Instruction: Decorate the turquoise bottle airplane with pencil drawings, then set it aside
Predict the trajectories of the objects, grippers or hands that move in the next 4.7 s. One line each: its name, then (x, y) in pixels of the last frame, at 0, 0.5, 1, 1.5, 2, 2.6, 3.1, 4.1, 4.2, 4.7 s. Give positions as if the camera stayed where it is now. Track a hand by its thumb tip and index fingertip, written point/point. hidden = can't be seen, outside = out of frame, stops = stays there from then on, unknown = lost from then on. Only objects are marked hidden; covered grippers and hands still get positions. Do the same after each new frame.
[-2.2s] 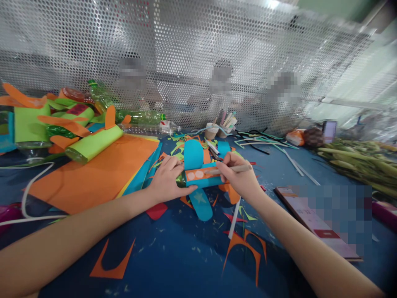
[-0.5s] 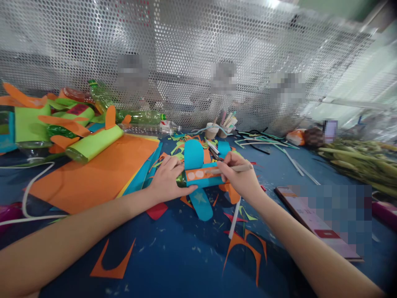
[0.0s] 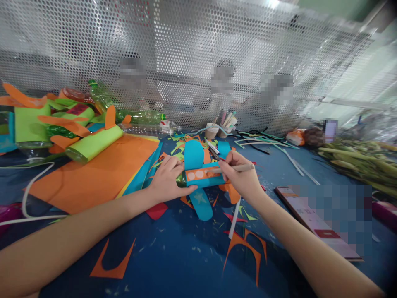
right hand: (218, 162)/(228, 168) (217, 162)/(228, 168) (219, 162)/(229, 168) (225, 156)/(234, 165) (220, 162)/(229, 167) stops

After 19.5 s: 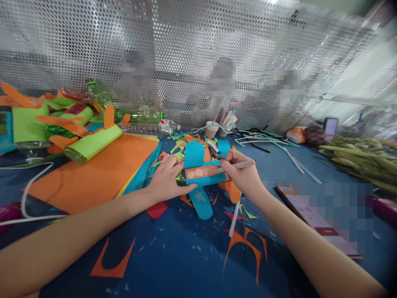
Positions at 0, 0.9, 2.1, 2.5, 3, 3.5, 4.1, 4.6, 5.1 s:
right hand: (220, 164)/(228, 166) (220, 162)/(229, 166) (220, 163)/(228, 167) (219, 161)/(229, 167) (225, 151)/(229, 163) (222, 155)/(228, 162) (221, 158)/(230, 165) stops

